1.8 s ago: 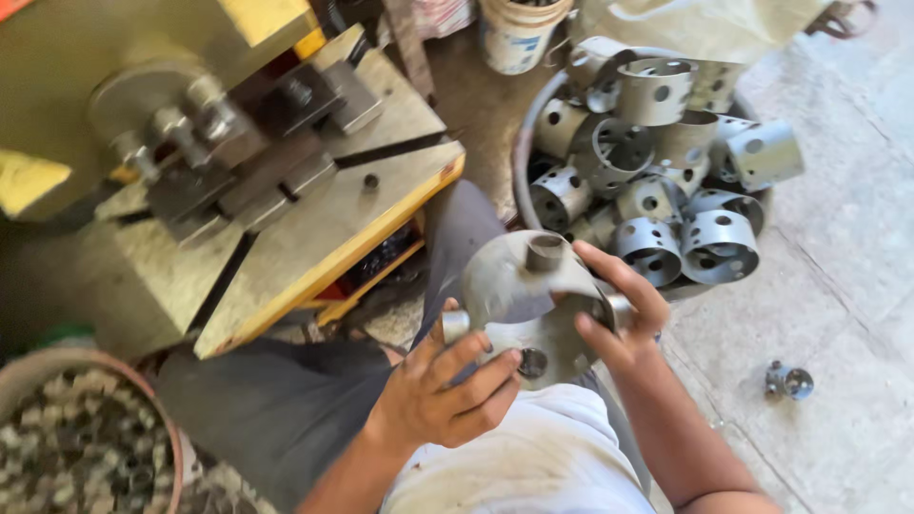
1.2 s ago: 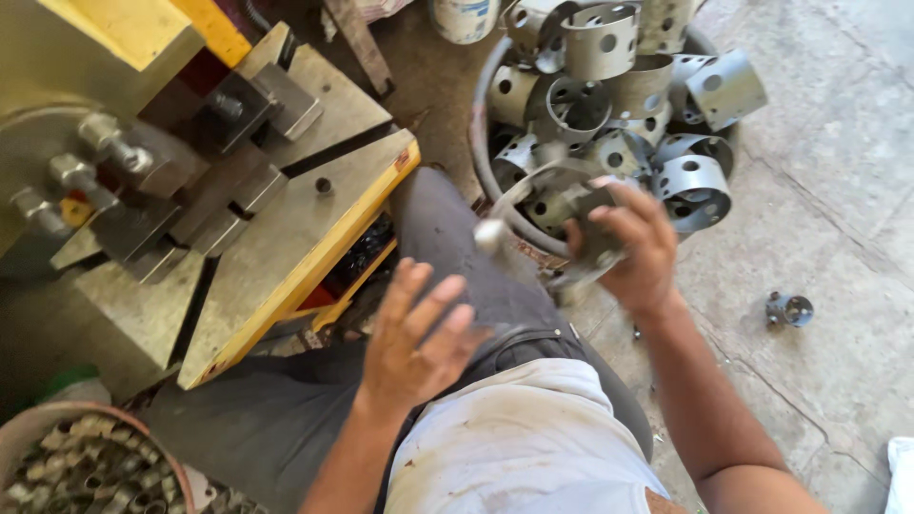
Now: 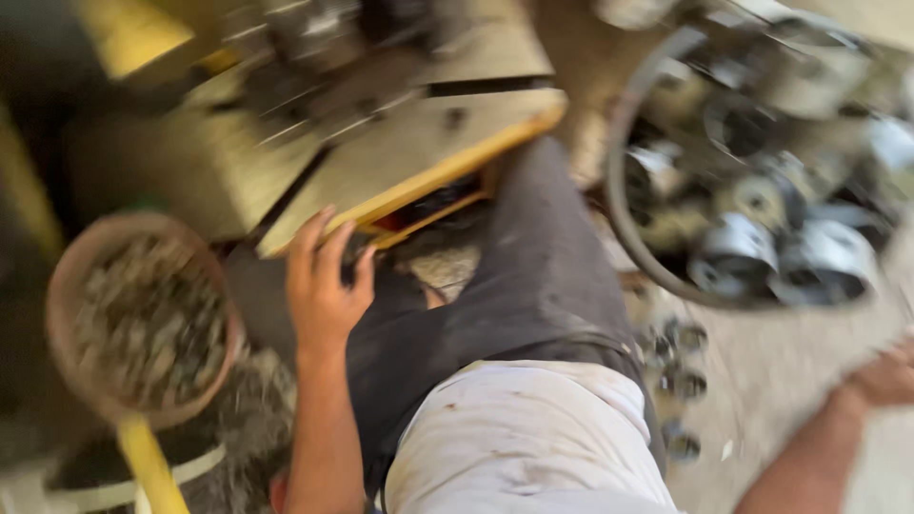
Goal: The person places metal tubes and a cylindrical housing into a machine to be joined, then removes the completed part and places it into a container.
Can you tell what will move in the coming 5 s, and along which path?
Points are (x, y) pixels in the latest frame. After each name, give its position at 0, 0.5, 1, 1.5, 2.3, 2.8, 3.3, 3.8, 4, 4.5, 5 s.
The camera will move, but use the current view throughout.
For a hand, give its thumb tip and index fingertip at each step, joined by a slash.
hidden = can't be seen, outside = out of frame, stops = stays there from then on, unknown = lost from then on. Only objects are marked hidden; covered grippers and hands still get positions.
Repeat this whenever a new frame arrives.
perforated cylindrical metal housing: hidden hidden (619, 273) (375, 246) (326, 59) (335, 39) (333, 39) (333, 40) (332, 41) (333, 32) (342, 33)
left hand: (366, 246)/(347, 223) (70, 328)/outside (145, 342)/(74, 340) (107, 354)/(80, 360) (286, 117)/(258, 88) (295, 17)/(267, 14) outside/(291, 8) outside/(285, 14) outside outside/(288, 17) outside
right hand: (868, 306)/outside (645, 273)/(668, 211) (636, 258)/(623, 221) (385, 240)/(377, 197) (365, 86)/(345, 7) (359, 45)/outside (349, 35)/outside (354, 27)/outside (348, 26)/outside (349, 22)/outside (354, 24)/outside

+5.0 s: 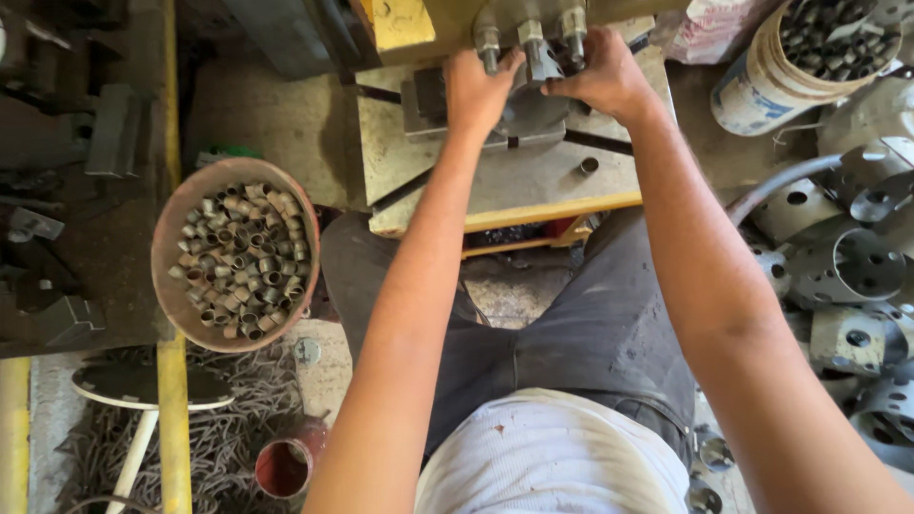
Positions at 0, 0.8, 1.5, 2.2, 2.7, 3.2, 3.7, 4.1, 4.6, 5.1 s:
perforated cylindrical metal housing: (533, 94) (524, 89) (525, 86) (517, 83) (514, 86) (516, 89) (519, 97) (512, 138) (504, 189) (520, 175)
short metal tube: hidden hidden hidden hidden hidden hidden hidden (474, 111) (482, 139) (478, 158)
left hand: (520, 49)/(490, 46) (505, 54)/(479, 34) (512, 49)/(478, 43) (500, 96)/(473, 39) (498, 101)/(485, 44) (501, 103)/(477, 38) (506, 118)/(474, 53) (466, 178)/(443, 116) (281, 268)/(247, 257) (299, 219)/(278, 212)
right hand: (548, 90)/(557, 59) (543, 83)/(556, 36) (541, 85)/(555, 36) (537, 82)/(559, 36) (538, 90)/(555, 48) (539, 90)/(569, 41) (542, 97)/(561, 49) (532, 151)/(546, 92) (528, 195)/(543, 159) (534, 201)/(557, 135)

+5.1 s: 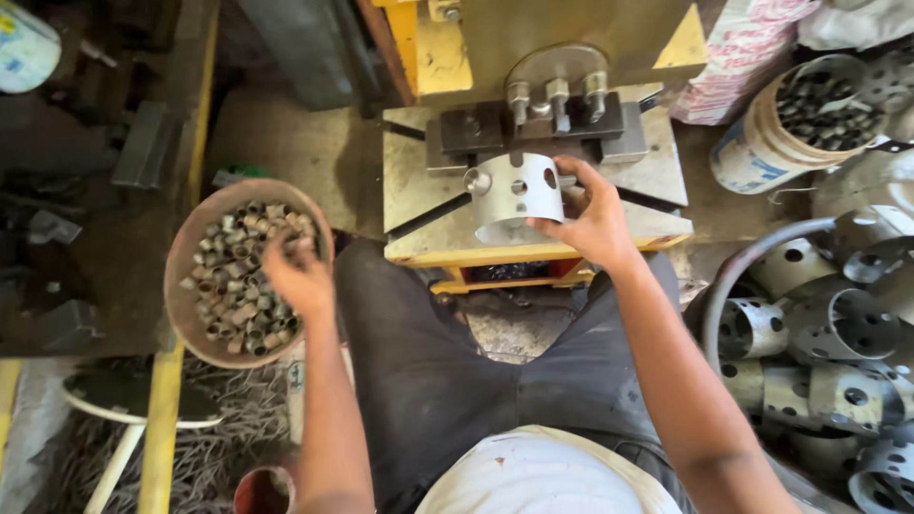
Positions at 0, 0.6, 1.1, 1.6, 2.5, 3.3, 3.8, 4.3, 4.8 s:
perforated cylindrical metal housing: (517, 197) (531, 133) (535, 120) (533, 123) stops
left hand: (305, 236)/(286, 228) (507, 112)/(498, 96) (507, 83)/(489, 82) (524, 96)/(507, 92) (520, 91)/(493, 91) (521, 110)/(497, 104) (515, 140)/(492, 88) (520, 134)/(493, 81) (520, 133)/(494, 82)
right hand: (529, 221)/(550, 163) (531, 134)/(556, 100) (538, 133)/(560, 88) (540, 132)/(554, 88) stops

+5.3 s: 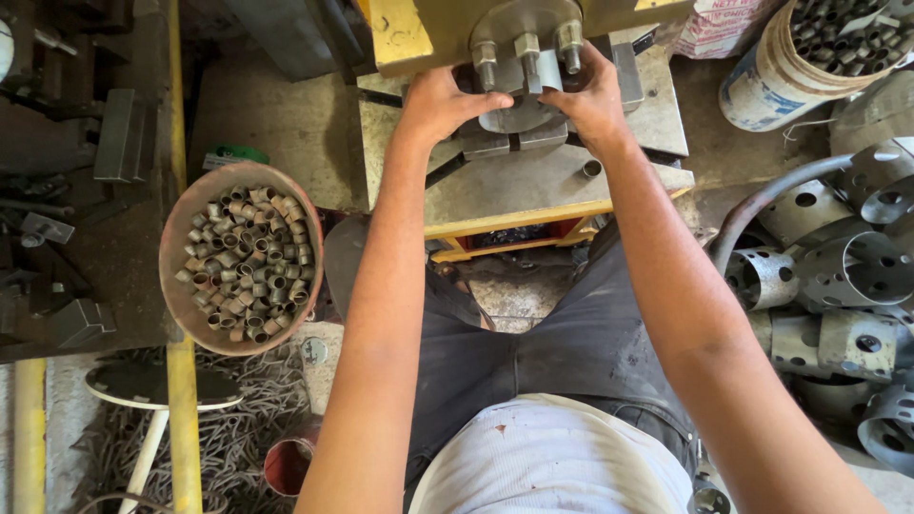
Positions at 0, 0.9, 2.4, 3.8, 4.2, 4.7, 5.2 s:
perforated cylindrical metal housing: (518, 94) (522, 121) (524, 110) (532, 87) (529, 93) (536, 97) (530, 94)
left hand: (507, 106)/(477, 50) (502, 155)/(465, 79) (475, 138)/(445, 98) (522, 60)/(506, 47) (521, 52)/(498, 54) (534, 52)/(514, 53) unknown
right hand: (539, 97)/(552, 47) (542, 138)/(578, 54) (546, 137)/(558, 67) (541, 92)/(555, 43) (545, 94)/(553, 48) (544, 97)/(554, 54) (547, 88)/(570, 39)

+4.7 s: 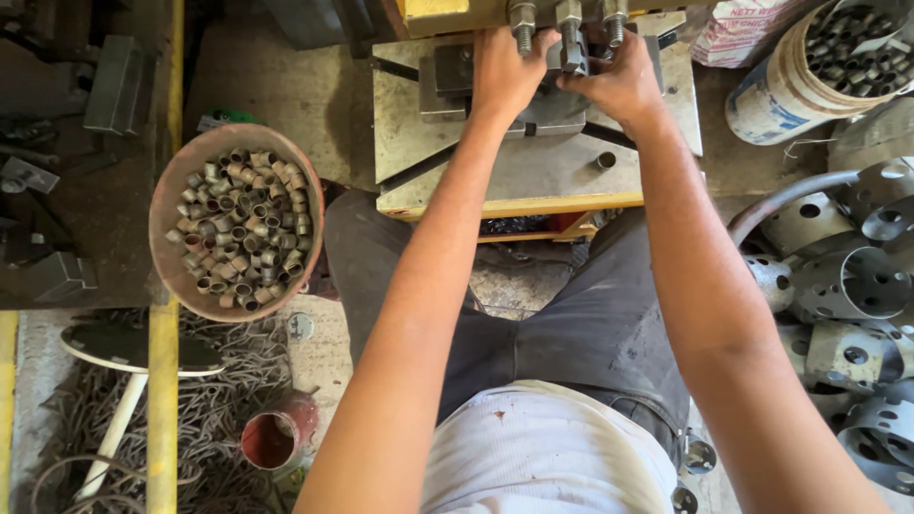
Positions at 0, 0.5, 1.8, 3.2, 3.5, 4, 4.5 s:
perforated cylindrical metal housing: (554, 83) (546, 78) (539, 75) (510, 186) (470, 208) (474, 220) (562, 122)
short metal tube: hidden hidden hidden (468, 161) (425, 191) (430, 202) hidden
short metal tube: hidden hidden hidden hidden hidden (361, 176) (516, 113)
right hand: (563, 83)/(577, 37) (566, 74)/(595, 23) (559, 77)/(590, 31) (520, 208)/(534, 153) (485, 231)/(495, 176) (489, 245)/(504, 187) (566, 159)/(589, 92)

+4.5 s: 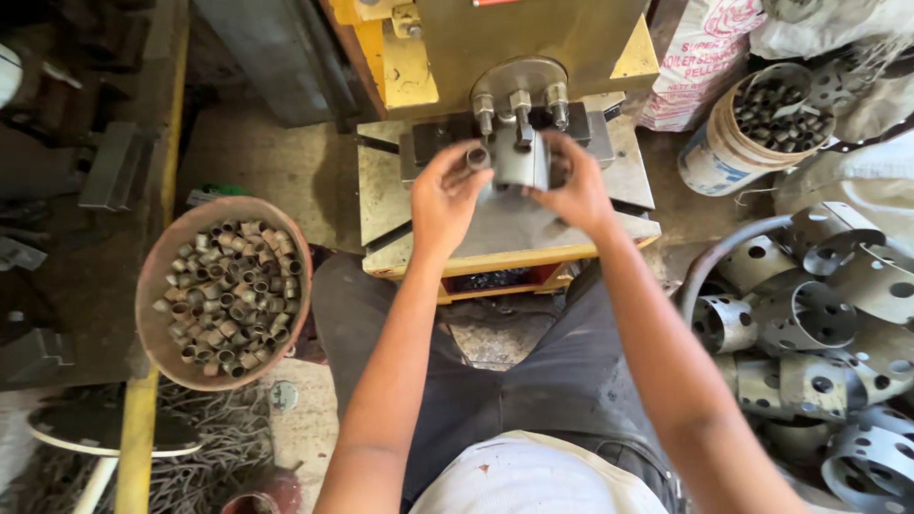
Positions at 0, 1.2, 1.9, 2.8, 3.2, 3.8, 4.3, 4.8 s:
perforated cylindrical metal housing: (520, 164) (508, 132) (508, 129) (509, 123) (509, 123) (509, 121) (509, 123) (519, 133)
left hand: (492, 176)/(477, 146) (506, 101)/(480, 84) (505, 98)/(480, 97) (498, 135)/(459, 76) (496, 135)/(457, 84) (497, 135)/(463, 88) (498, 137)/(468, 83) (494, 146)/(451, 89)
right hand: (527, 195)/(540, 138) (529, 131)/(540, 110) (527, 122)/(538, 99) (526, 120)/(535, 93) (527, 120)/(536, 97) (528, 119)/(538, 96) (535, 122)/(548, 104) (546, 132)/(556, 104)

